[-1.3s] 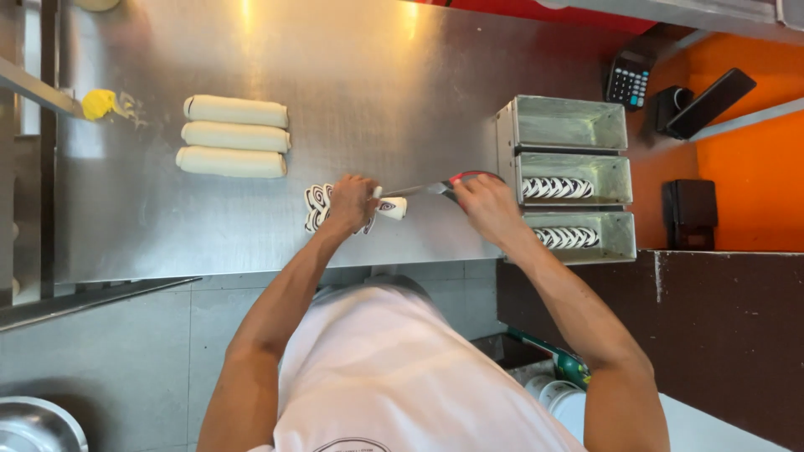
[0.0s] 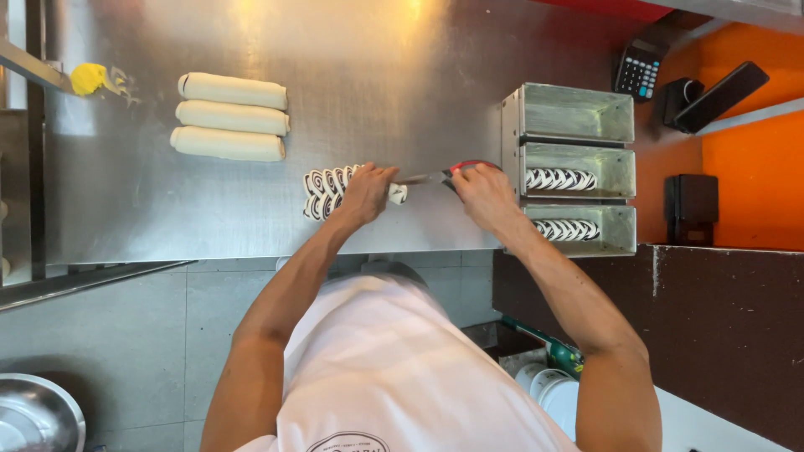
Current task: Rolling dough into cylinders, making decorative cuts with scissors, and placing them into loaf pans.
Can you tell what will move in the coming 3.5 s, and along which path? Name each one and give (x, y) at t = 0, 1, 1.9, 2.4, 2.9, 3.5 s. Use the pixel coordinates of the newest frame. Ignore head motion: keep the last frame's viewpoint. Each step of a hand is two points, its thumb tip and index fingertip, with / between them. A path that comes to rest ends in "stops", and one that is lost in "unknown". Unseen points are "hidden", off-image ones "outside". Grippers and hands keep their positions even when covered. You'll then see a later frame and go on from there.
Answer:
red-handled scissors: (441, 177) (451, 205) (479, 192) (460, 207) (482, 161) (447, 170)
left hand: (380, 191)/(395, 176) (382, 214)/(387, 199) (378, 180)/(385, 164) (399, 194)/(410, 189) (393, 200)/(401, 191) (390, 213)/(393, 212)
right hand: (467, 190)/(460, 177) (471, 235)/(472, 202) (500, 224)/(505, 192) (477, 237)/(480, 204) (496, 186)/(492, 169) (398, 197)/(400, 191)

